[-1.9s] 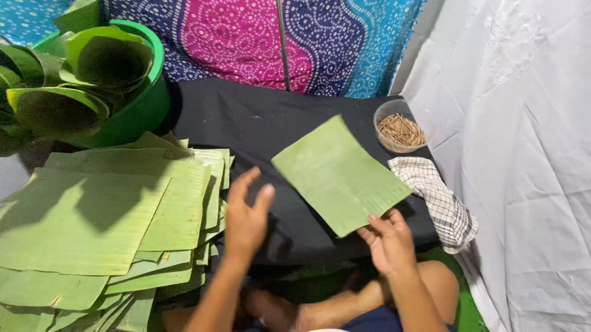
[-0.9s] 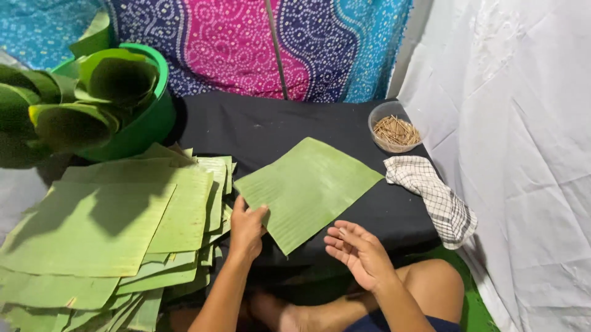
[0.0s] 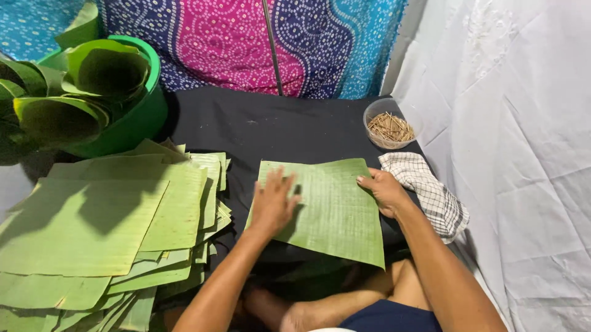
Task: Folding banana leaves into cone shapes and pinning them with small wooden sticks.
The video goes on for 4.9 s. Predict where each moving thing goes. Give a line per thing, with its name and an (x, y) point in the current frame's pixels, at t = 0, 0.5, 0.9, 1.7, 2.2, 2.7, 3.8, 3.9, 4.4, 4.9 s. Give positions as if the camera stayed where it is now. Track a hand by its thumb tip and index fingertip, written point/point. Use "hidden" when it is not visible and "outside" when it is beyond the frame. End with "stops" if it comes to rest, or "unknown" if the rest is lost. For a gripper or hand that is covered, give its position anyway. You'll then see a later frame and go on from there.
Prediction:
banana leaf piece (cone wrapper): (319, 208) (319, 202) (315, 206) (318, 205) (325, 205) (326, 202) (328, 210) (329, 208) (318, 185) (317, 159)
left hand: (292, 194)/(284, 168) (312, 181)/(303, 166) (306, 167)/(304, 158) (307, 172)/(316, 166) (301, 180)/(300, 178) (298, 181)/(300, 178) (295, 195)/(306, 180) (297, 194)/(306, 179) (294, 187)/(298, 177) (305, 173)/(304, 157)
right hand: (357, 178)/(348, 173) (355, 182)/(349, 162) (342, 204)/(331, 192) (368, 207)/(357, 184) (353, 204)/(343, 192) (357, 197)/(357, 203) (359, 217)/(361, 216) (360, 219)/(362, 221) (364, 217)/(367, 202) (357, 210)/(369, 193)

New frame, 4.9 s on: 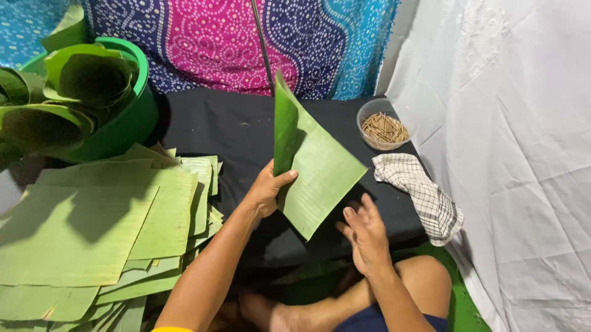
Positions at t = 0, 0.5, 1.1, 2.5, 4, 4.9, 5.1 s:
banana leaf piece (cone wrapper): (309, 161) (314, 152) (316, 165) (294, 187) (291, 207) (295, 202) (295, 200)
left hand: (298, 176)/(296, 160) (310, 194)/(293, 165) (321, 208)/(319, 188) (296, 211)/(295, 192) (294, 199)/(295, 198) (307, 204)/(305, 202) (306, 204)/(303, 205)
right hand: (350, 213)/(361, 195) (320, 188)/(331, 164) (352, 175)/(326, 163) (307, 222)/(318, 179) (317, 215)/(308, 195) (311, 215)/(312, 209) (310, 216)/(309, 208)

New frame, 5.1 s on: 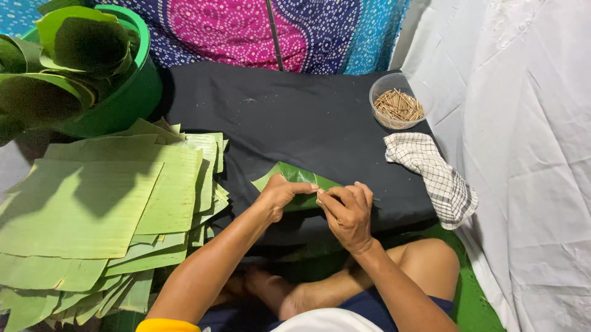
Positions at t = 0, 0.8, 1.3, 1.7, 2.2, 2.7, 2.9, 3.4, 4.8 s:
banana leaf piece (cone wrapper): (303, 184) (303, 182) (320, 165) (358, 129) (368, 118) (370, 115) (369, 116) (340, 149) (280, 189)
small wooden pin stick: hidden hidden hidden hidden hidden hidden (403, 86) (358, 151) (313, 197)
left hand: (315, 188)/(311, 190) (313, 184)/(312, 181) (329, 172)/(329, 168) (368, 133)/(363, 129) (375, 122)/(372, 118) (379, 120)/(376, 118) (379, 120)/(376, 120) (346, 158)/(345, 154) (304, 197)/(302, 193)
right hand: (319, 201)/(318, 192) (321, 194)/(323, 182) (338, 176)/(341, 165) (417, 100)/(414, 96) (405, 103)/(403, 103) (406, 98)/(399, 92) (409, 94)/(403, 89) (366, 162)/(363, 150) (320, 200)/(318, 192)

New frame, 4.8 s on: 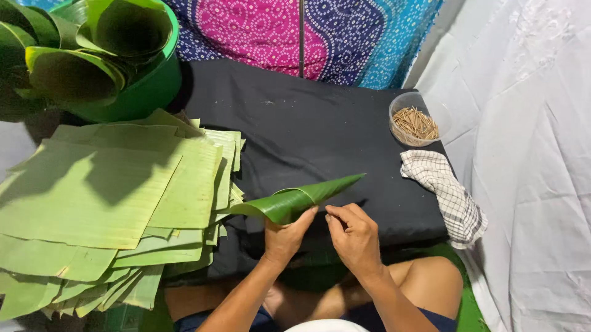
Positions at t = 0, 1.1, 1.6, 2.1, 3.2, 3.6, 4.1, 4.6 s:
banana leaf piece (cone wrapper): (291, 200) (310, 203) (315, 204) (311, 202) (303, 166) (313, 165) (333, 172) (326, 196)
small wooden pin stick: (322, 211) (327, 212) (329, 214) (328, 214) (321, 199) (324, 201) (319, 213) hidden
left hand: (314, 210)/(312, 206) (313, 207)/(311, 200) (317, 209)/(315, 202) (317, 205)/(314, 199) (307, 180)/(305, 162) (290, 177)/(290, 162) (297, 177)/(302, 160) (289, 194)/(305, 177)
right hand: (330, 215)/(328, 207) (334, 221)/(331, 209) (335, 220)/(333, 213) (335, 216)/(341, 208) (328, 218)/(329, 199) (330, 221)/(331, 202) (341, 193)/(338, 179) (335, 210)/(334, 188)

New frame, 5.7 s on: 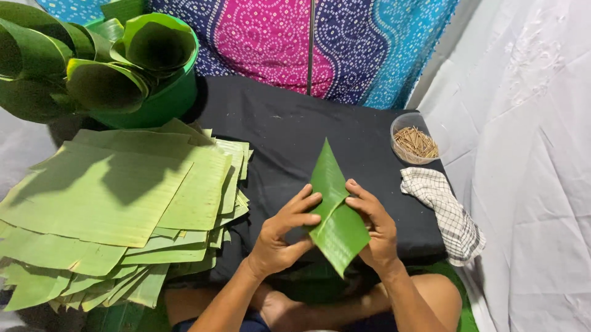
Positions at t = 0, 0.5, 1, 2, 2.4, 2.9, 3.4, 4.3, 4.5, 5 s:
banana leaf piece (cone wrapper): (332, 208) (321, 209) (319, 194) (313, 177) (261, 171) (90, 84) (100, 90) (106, 60) (105, 61) (90, 93)
left hand: (316, 243)/(318, 217) (307, 223)/(320, 219) (336, 227)/(343, 218) (284, 171)/(287, 159) (203, 168)/(198, 147) outside (64, 92)/(55, 79) (83, 68)/(78, 56) (82, 70)/(75, 56) (60, 161)/(53, 154)
right hand: (343, 222)/(348, 201) (332, 236)/(355, 193) (347, 219)/(344, 198) (333, 197)/(323, 189) (273, 166)/(266, 156) (98, 73)/(88, 67) (94, 80)/(83, 61) (109, 59)/(98, 37) (106, 63)/(97, 37) (179, 149)/(181, 138)

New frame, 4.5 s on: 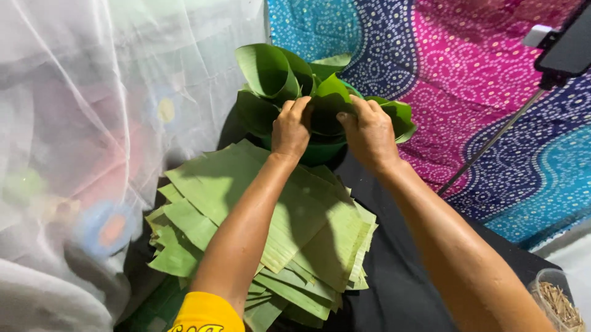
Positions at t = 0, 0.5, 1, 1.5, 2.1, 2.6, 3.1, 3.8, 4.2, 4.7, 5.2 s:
banana leaf piece (cone wrapper): (329, 109) (313, 131) stops
long pale banana leaf sheet: (263, 203) (263, 203) (263, 203) (249, 208) (247, 205) (266, 214) (329, 246) (358, 269) (355, 266) (401, 284) (435, 307)
left hand: (307, 108)/(309, 97) (239, 161)/(236, 152) (208, 186)/(198, 176) (187, 177)/(171, 172) (191, 192)/(179, 176) (190, 188)/(178, 175) (254, 227)/(242, 202) (301, 264)/(291, 232) (280, 225)/(261, 196) (320, 229)/(320, 214) (407, 280)/(399, 252)
right hand: (341, 115)/(348, 96) (344, 200)/(344, 189) (321, 241)/(321, 233) (316, 243)/(311, 240) (301, 234)/(302, 236) (322, 242)/(325, 246) (401, 284)/(397, 277) (435, 317)/(427, 308) (434, 316)/(427, 304) outside outside

